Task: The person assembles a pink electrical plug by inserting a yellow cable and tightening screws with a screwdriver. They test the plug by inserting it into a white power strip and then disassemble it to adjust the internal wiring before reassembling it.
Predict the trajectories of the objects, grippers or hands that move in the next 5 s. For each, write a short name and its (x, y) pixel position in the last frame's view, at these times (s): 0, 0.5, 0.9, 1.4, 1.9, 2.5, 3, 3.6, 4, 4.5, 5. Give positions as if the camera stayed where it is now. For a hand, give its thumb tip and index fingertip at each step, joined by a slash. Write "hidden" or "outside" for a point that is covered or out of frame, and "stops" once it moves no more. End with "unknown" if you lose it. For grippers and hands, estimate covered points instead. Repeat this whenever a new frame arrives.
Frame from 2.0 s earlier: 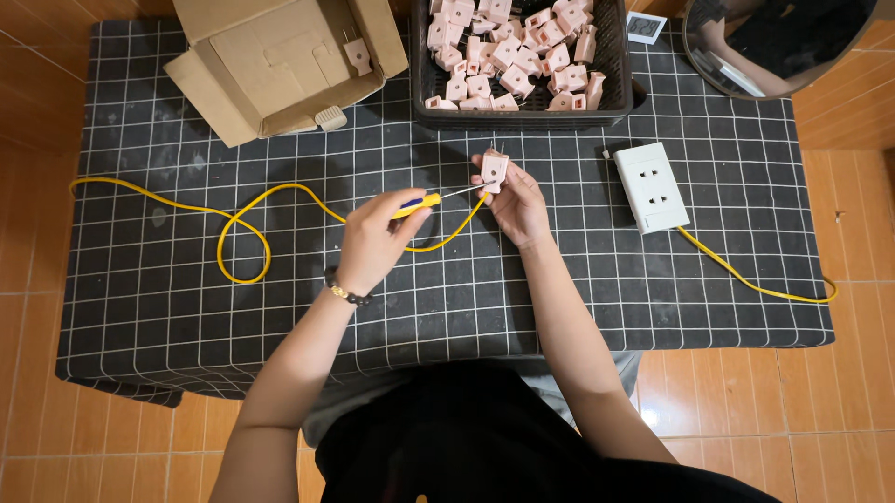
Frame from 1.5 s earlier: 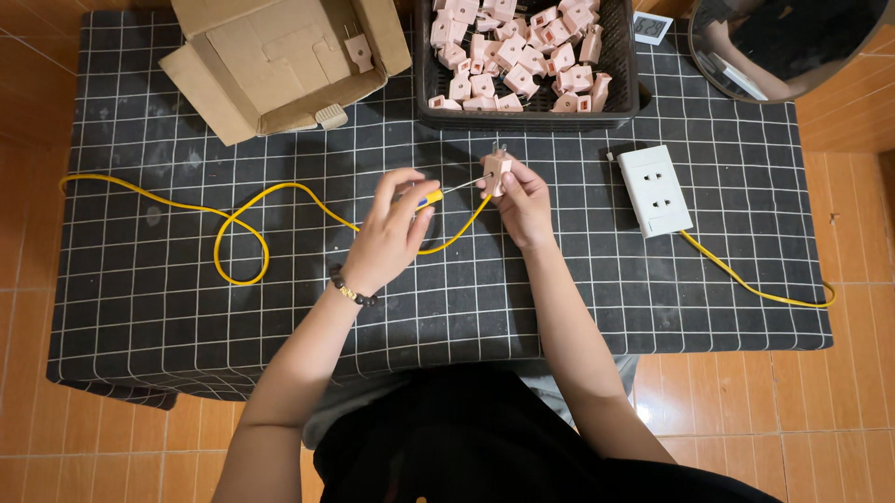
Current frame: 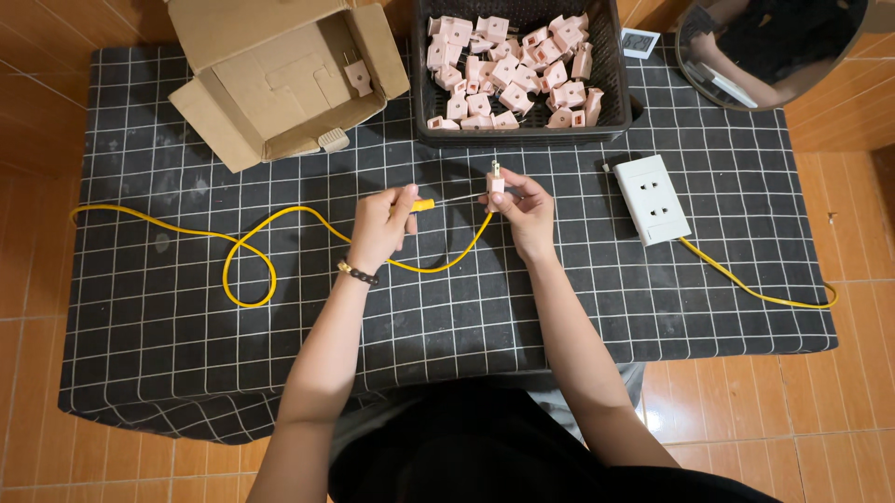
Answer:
yellow and blue screwdriver: (427, 204) (426, 199) (428, 203) (430, 201) (426, 207) (431, 206) (428, 201) (446, 230) (454, 253) (441, 247) (440, 247)
pink plug cover half: (492, 186) (493, 185) (493, 183) (497, 185) (492, 188) (495, 186) (495, 189) (426, 189) stops
pink plug body half: (499, 186) (500, 185) (500, 184) (504, 185) (499, 188) (503, 186) (509, 189) (507, 193) (538, 178) (541, 189) (541, 189)
metal plug prong: hidden hidden hidden hidden hidden hidden hidden hidden (488, 158) (461, 136) (459, 139)
metal plug prong: hidden hidden hidden hidden hidden hidden hidden hidden (494, 158) (465, 136) (463, 139)
left hand: (415, 190)/(425, 203) (421, 201)/(429, 188) (418, 193)/(426, 198) (427, 205)/(433, 185) (422, 190)/(429, 187) (423, 198)/(432, 193) (420, 192)/(428, 190) (465, 241)/(465, 214) (466, 240)/(465, 228) (453, 227)/(447, 217) (452, 225)/(445, 215)
right hand: (489, 191)/(499, 163) (491, 192)/(501, 163) (489, 190)/(499, 164) (495, 189)/(503, 164) (488, 192)/(498, 166) (491, 187)/(499, 164) (485, 187)/(499, 164) (510, 176)/(499, 161) (536, 163)/(540, 153) (477, 199)/(477, 191) (486, 207)/(489, 201)

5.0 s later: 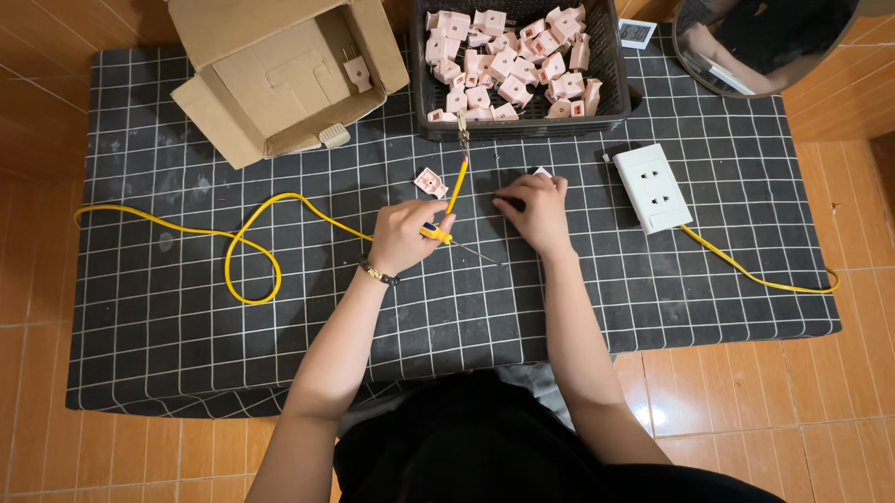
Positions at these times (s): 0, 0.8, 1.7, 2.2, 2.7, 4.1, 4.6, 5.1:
yellow and blue screwdriver: (445, 238) (448, 240) (460, 249) (446, 202) (439, 194) (436, 202) (460, 227) (464, 232)
metal plug prong: (461, 129) (471, 127) (494, 153) (505, 165) (499, 171) (496, 181) (495, 176) (503, 161)
metal plug prong: (466, 129) (475, 127) (500, 153) (512, 165) (506, 176) (502, 185) stops
left hand: (456, 216)/(448, 206) (459, 220)/(452, 209) (462, 239)/(464, 226) (450, 208)/(453, 193) (440, 197)/(445, 185) (428, 191)/(431, 199) (466, 231)/(464, 220) (473, 238)/(472, 219)
right hand: (488, 198)/(491, 192) (474, 191)/(470, 172) (510, 159)/(503, 152) (520, 153)/(518, 144) (512, 164)/(506, 153) (501, 174)/(496, 173) (506, 169)/(503, 166) (508, 168)/(498, 163)

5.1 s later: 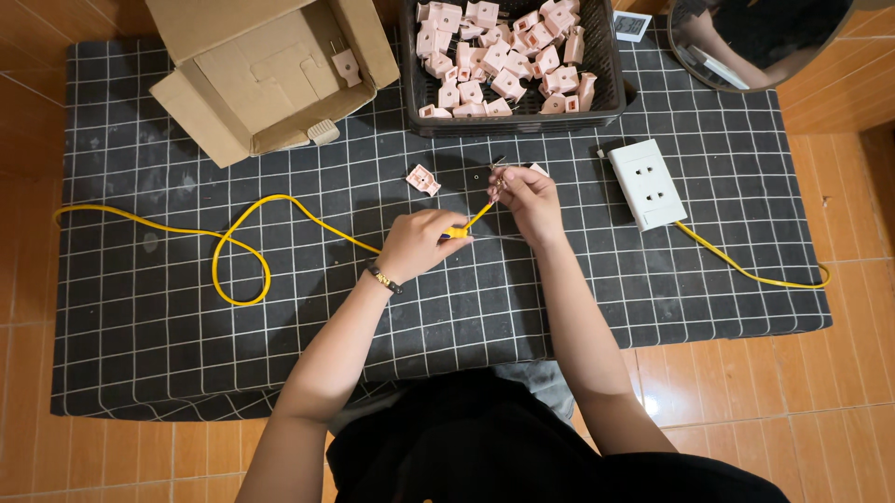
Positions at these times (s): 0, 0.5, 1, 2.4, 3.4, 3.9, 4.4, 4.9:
yellow and blue screwdriver: (459, 232) (429, 197) (430, 196) (430, 198) (454, 228) (455, 231) (444, 223) (425, 212)
metal plug prong: (499, 184) (496, 184) (495, 185) (500, 178) (505, 188) (528, 168) (464, 211) (447, 203)
left hand: (468, 239)/(467, 219) (431, 200)/(434, 188) (423, 198)/(435, 186) (423, 192)/(429, 199) (462, 232)/(459, 225) (463, 237)/(469, 215) (452, 215)/(459, 212) (440, 206)/(441, 203)
right hand: (503, 167)/(493, 162) (501, 173)/(494, 166) (500, 173)/(495, 167) (497, 171)/(498, 167) (508, 169)/(496, 167) (537, 157)/(531, 156) (464, 216)/(462, 197) (522, 174)/(541, 157)

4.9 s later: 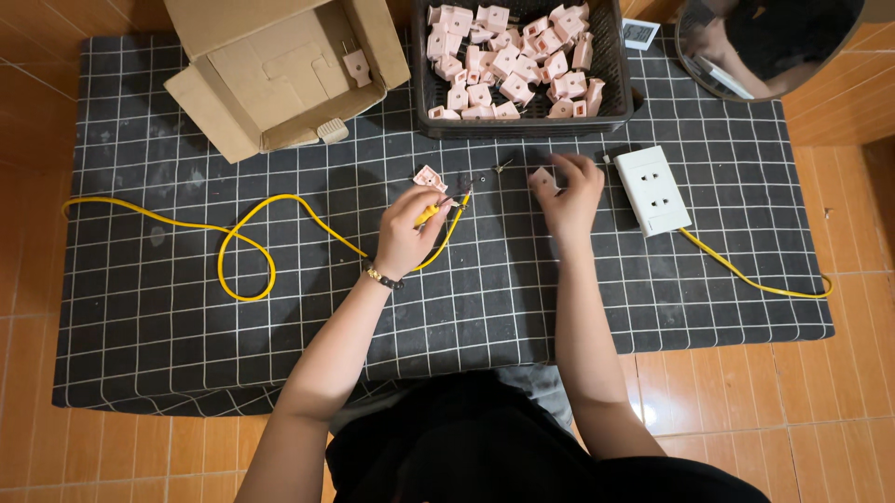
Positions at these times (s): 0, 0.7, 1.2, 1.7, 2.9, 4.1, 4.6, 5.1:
yellow and blue screwdriver: (431, 211) (435, 212) (437, 212) (437, 212) (437, 211) (447, 208) stops
pink plug body half: (543, 182) (476, 207) (476, 212) (476, 216) (511, 180) stops
metal plug prong: (453, 203) (458, 198) (461, 210) (462, 211) (504, 169) stops
right hand: (527, 176)/(547, 159) (484, 191)/(463, 212) (459, 224)/(453, 209) (460, 220)/(453, 213) (503, 177)/(501, 164) (498, 184)/(500, 165) (501, 181)/(504, 163) (504, 180)/(507, 162)

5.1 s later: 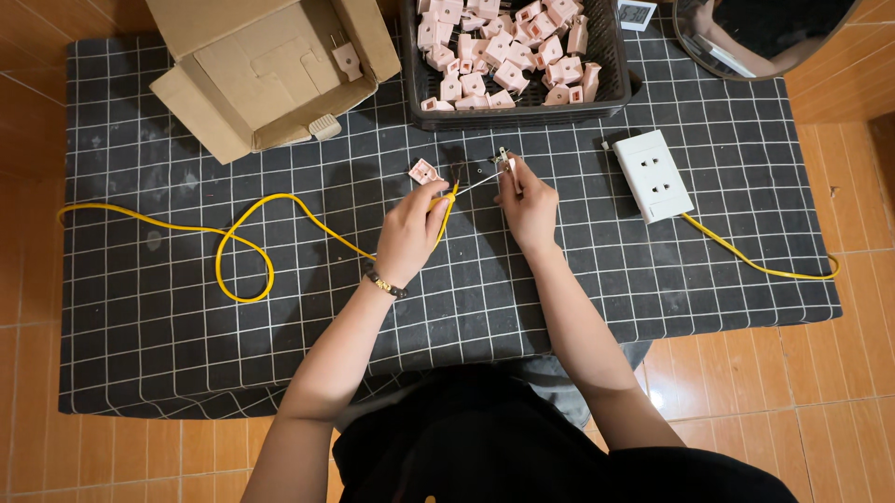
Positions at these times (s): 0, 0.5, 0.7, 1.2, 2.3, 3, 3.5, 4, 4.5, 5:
yellow and blue screwdriver: (442, 198) (395, 171) (377, 169) (375, 181) stops
pink plug body half: (510, 170) (534, 163) (515, 164) (512, 163) (496, 178) (482, 188) (484, 186) (470, 194) (467, 201) (468, 203)
metal plug prong: (502, 158) (514, 151) (519, 148) hidden hidden (483, 171) (489, 172) hidden hidden hidden
left hand: (444, 201)/(446, 184) (398, 173)/(392, 159) (380, 170)/(374, 155) (378, 182)/(377, 166) (383, 181)/(381, 173) (450, 203)/(456, 181) (450, 204)/(454, 197) (440, 194)/(448, 190) (439, 197)/(451, 197) (440, 199)/(453, 201)
right hand: (502, 172)/(504, 153) (533, 149)/(519, 149) (516, 149)/(501, 162) (507, 146)/(493, 153) (486, 173)/(494, 177) (479, 180)/(465, 188) (481, 175)/(467, 186) (459, 210)/(456, 197) (454, 217)/(453, 207) (453, 218)/(453, 211)

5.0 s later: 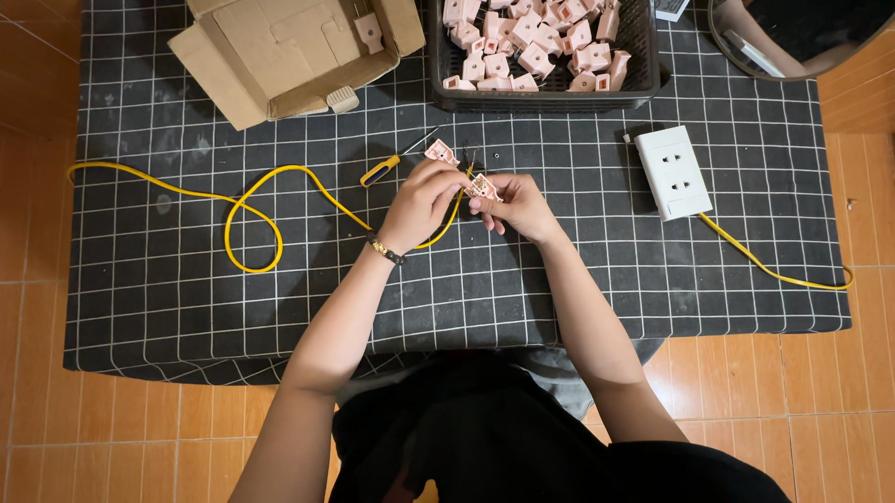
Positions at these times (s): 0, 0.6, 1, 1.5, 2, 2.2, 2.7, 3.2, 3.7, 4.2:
yellow and blue screwdriver: (392, 162) (392, 162) (397, 159) (444, 167) (456, 176) (454, 174) (456, 166) (455, 167) (454, 175) (451, 177)
pink plug body half: (482, 187) (481, 190) (509, 163) (524, 156) (520, 158) stops
metal plug prong: (473, 184) (473, 185) (503, 152) (520, 146) (514, 148) (513, 148) (510, 150) (518, 144) (516, 146) (512, 148)
left hand: (455, 181)/(469, 184) (456, 180)/(471, 179) (392, 170)/(400, 134) (441, 175)/(437, 159) (453, 180)/(451, 171) (450, 177)/(448, 172) (452, 173)/(456, 160) (450, 175)/(452, 163) (453, 180)/(454, 169) (450, 180)/(448, 176)
right hand: (467, 202)/(467, 195) (469, 195)/(466, 196) (500, 161)/(494, 154) (515, 152)/(511, 143) (512, 155)/(510, 142) stops

